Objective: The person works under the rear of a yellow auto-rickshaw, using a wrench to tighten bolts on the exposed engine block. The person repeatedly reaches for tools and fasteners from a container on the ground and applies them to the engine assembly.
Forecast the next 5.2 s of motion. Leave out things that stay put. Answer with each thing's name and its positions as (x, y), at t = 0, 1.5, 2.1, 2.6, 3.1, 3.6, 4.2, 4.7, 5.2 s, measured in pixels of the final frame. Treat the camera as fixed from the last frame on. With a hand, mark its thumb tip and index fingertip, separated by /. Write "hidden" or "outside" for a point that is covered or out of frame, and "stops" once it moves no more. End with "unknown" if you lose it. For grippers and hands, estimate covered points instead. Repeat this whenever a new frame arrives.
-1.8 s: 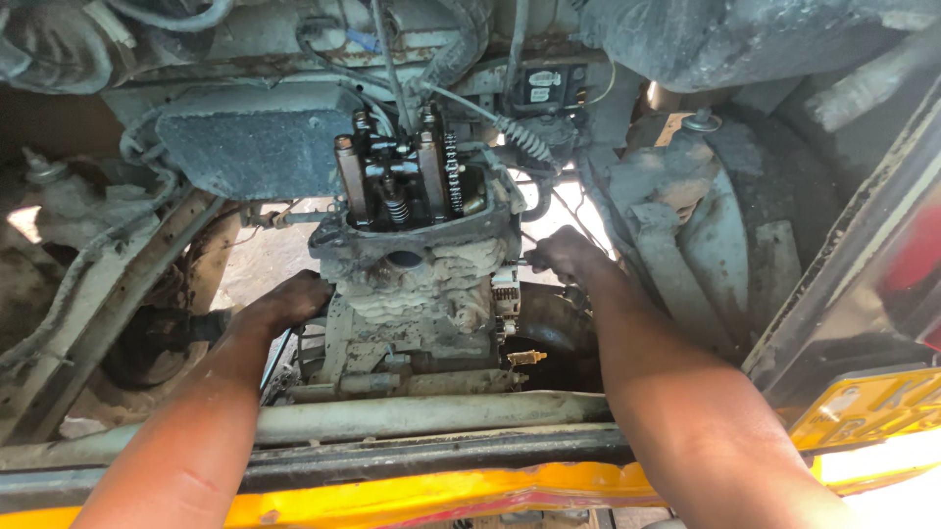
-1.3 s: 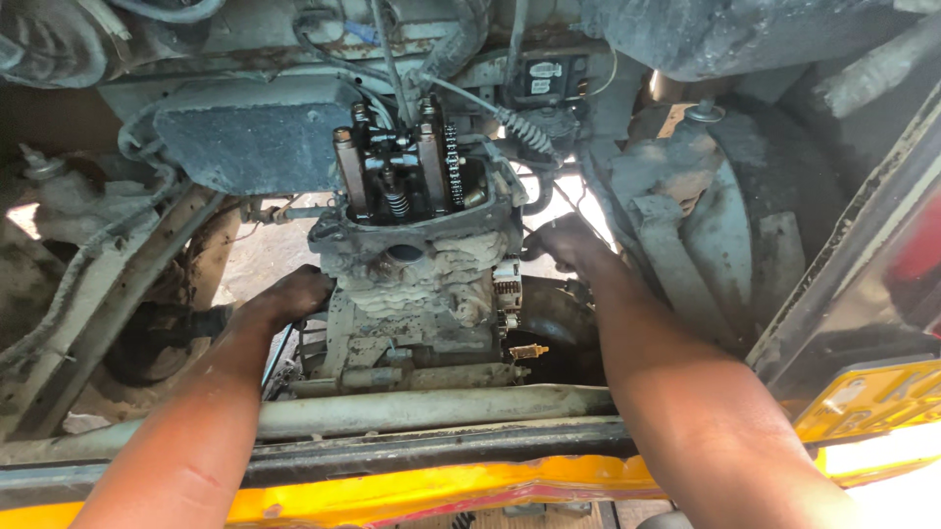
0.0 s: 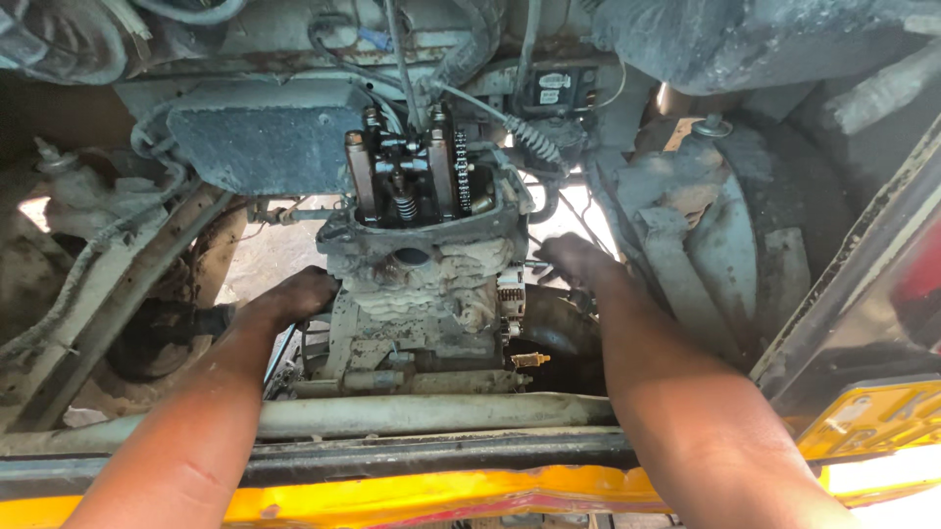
long silver ring spanner: (287, 345) (288, 348) (286, 239) (238, 318) (523, 511) (536, 490) (526, 498) (204, 334) (301, 324)
metal socket wrench: (537, 264) (549, 260) (603, 180) (598, 269) outside outside (639, 495) (603, 312) (553, 293)
left hand: (333, 286)/(335, 294) (337, 288)/(342, 293) (336, 255)/(325, 232) (343, 304)/(335, 286) outside outside outside (388, 341)/(342, 333) (331, 291)/(324, 289)
right hand: (539, 246)/(537, 261) (541, 253)/(539, 260) (582, 187)/(592, 183) (556, 273)/(570, 259) outside outside outside/(639, 515) (591, 323)/(610, 308) (568, 291)/(572, 288)

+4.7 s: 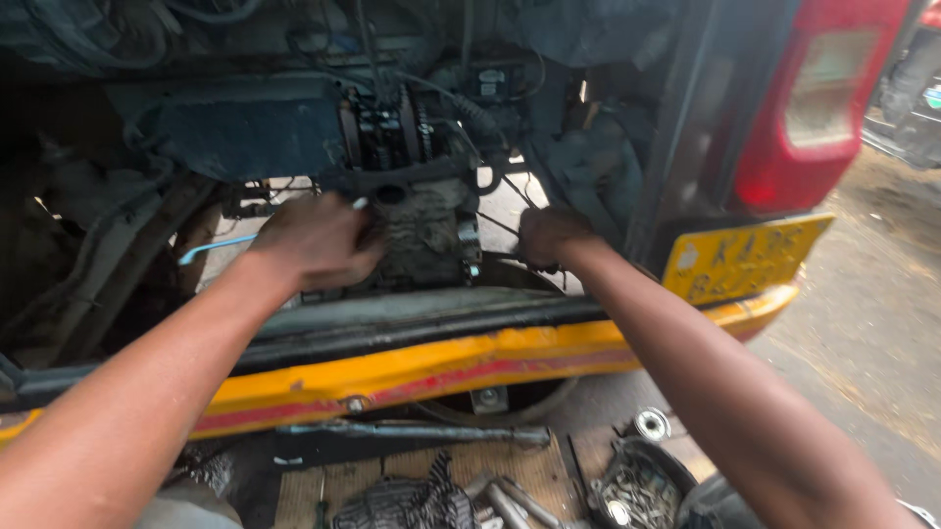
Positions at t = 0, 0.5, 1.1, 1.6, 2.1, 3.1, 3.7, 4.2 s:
long silver ring spanner: (257, 237) (294, 288) (293, 299) (292, 294) (290, 289) (286, 298) (284, 298) hidden
metal socket wrench: (529, 242) (498, 252) (491, 259) (483, 256) (488, 256) stops
left hand: (382, 243)/(347, 247) (319, 260)/(312, 262) (315, 263)/(303, 267) (314, 258)/(302, 265) (324, 247)/(310, 260) (324, 257)/(311, 262) (322, 262)/(311, 261) (326, 265)/(314, 265)
right hand: (521, 249)/(535, 242) (510, 248)/(513, 248) (497, 249)/(495, 248) (501, 260)/(499, 260) (512, 259)/(509, 257) (502, 256)/(506, 244) (518, 272)/(514, 270) (510, 270)/(512, 259)

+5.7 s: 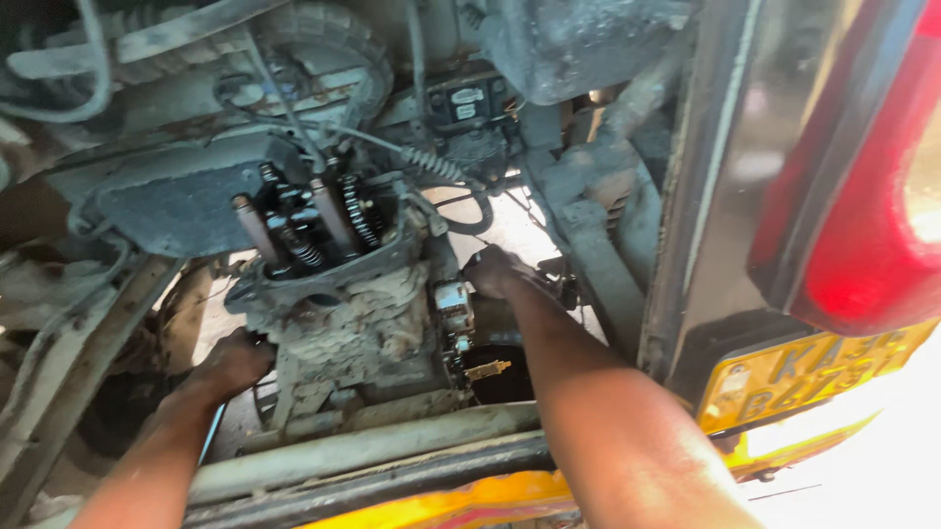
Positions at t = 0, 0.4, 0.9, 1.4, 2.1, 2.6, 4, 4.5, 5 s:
long silver ring spanner: (215, 423) (218, 420) (226, 420) (229, 412) (233, 406) hidden hidden hidden (403, 471)
metal socket wrench: (470, 279) (471, 281) (473, 279) (480, 284) (486, 285) (491, 285) (493, 281) (491, 290) hidden
left hand: (270, 351)/(264, 347) (270, 357)/(269, 351) (275, 351)/(262, 344) (279, 340)/(271, 335) (284, 339)/(278, 346) (279, 342)/(276, 341) (284, 342)/(278, 338) (240, 350)/(237, 336) (441, 404)/(479, 346)
right hand: (464, 270)/(478, 272) (469, 274)/(486, 270) (472, 276)/(490, 275) (478, 281)/(487, 283) (487, 259)/(484, 267) (506, 269)/(493, 281) (510, 277)/(516, 286) (501, 280)/(500, 286) (505, 269)/(502, 279)

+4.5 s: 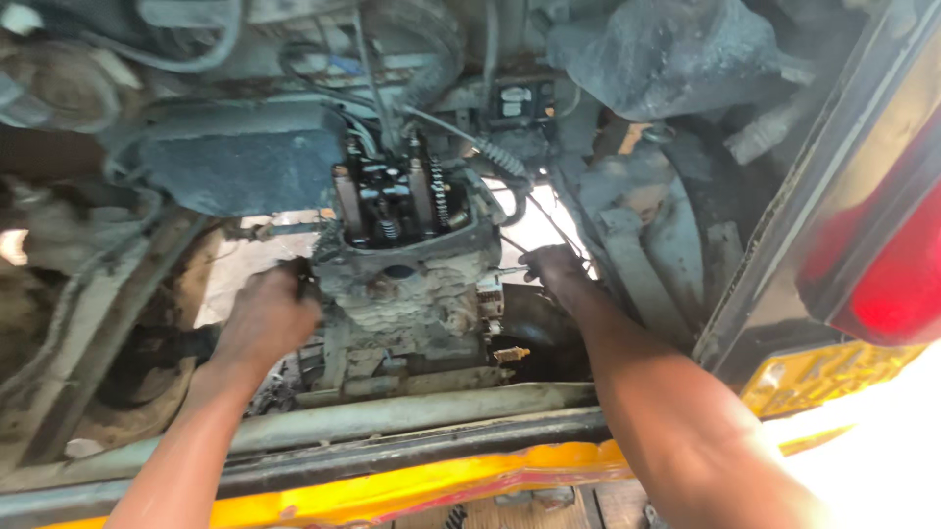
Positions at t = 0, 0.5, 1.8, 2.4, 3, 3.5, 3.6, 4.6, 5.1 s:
long silver ring spanner: hidden (479, 413) (525, 308) (566, 267) (556, 245) (550, 244) (572, 209) (555, 185) (560, 192)
metal socket wrench: (515, 269) hidden (548, 271) (571, 216) (579, 204) (583, 205) (588, 205) (564, 214) (570, 216)
left hand: (301, 301)/(293, 288) (518, 356)/(546, 311) (534, 251)/(528, 254) (533, 269)/(525, 263) (523, 264)/(521, 263) (509, 250)/(507, 255) (512, 254)/(509, 255) (503, 245)/(504, 250) (500, 243)/(501, 249)
right hand: (525, 260)/(522, 266) (532, 250)/(527, 259) (549, 246)/(543, 255) (565, 225)/(554, 220) (566, 218)/(558, 213) (559, 222)/(557, 197) (562, 213)/(559, 206) (551, 220)/(560, 221) (551, 225)/(567, 222)

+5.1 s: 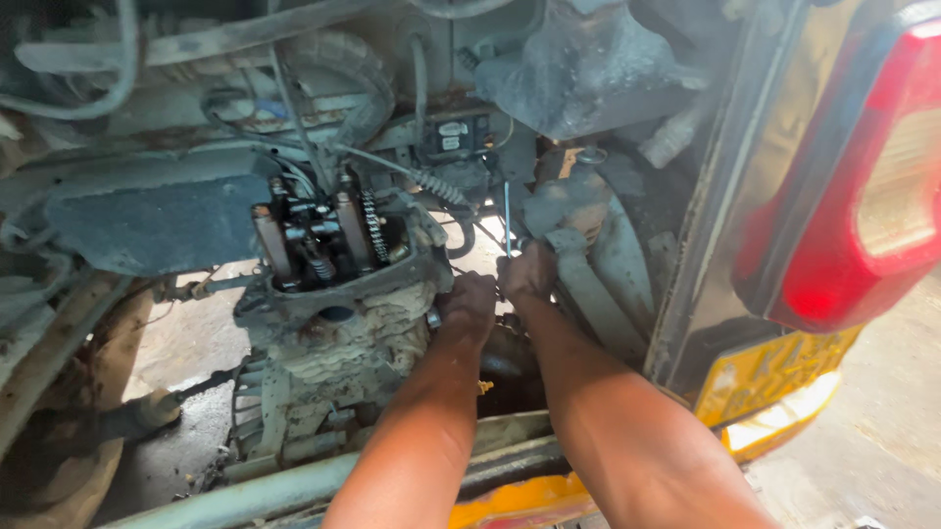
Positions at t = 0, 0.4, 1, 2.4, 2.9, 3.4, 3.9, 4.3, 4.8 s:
long silver ring spanner: (507, 223) (519, 218) (510, 218) (532, 215) (516, 229) (509, 292) hidden hidden hidden
metal socket wrench: (519, 247) (526, 241) (521, 239) (520, 254) (514, 251) (536, 271) (525, 307) (507, 321) (504, 296)
left hand: (453, 278)/(455, 284) (444, 275)/(449, 282) (458, 275)/(454, 284) (462, 273)/(464, 279) (469, 275)/(465, 283) (488, 303)/(488, 295) (488, 282)/(489, 279) (489, 277)/(489, 277) (474, 274)/(471, 275)
right hand: (501, 256)/(517, 253) (512, 260)/(521, 253) (511, 251)/(514, 252) (513, 270)/(513, 263) (500, 269)/(508, 260) (513, 311)/(510, 304) (524, 295)/(510, 289) (503, 312)/(501, 305) (500, 285)/(501, 295)

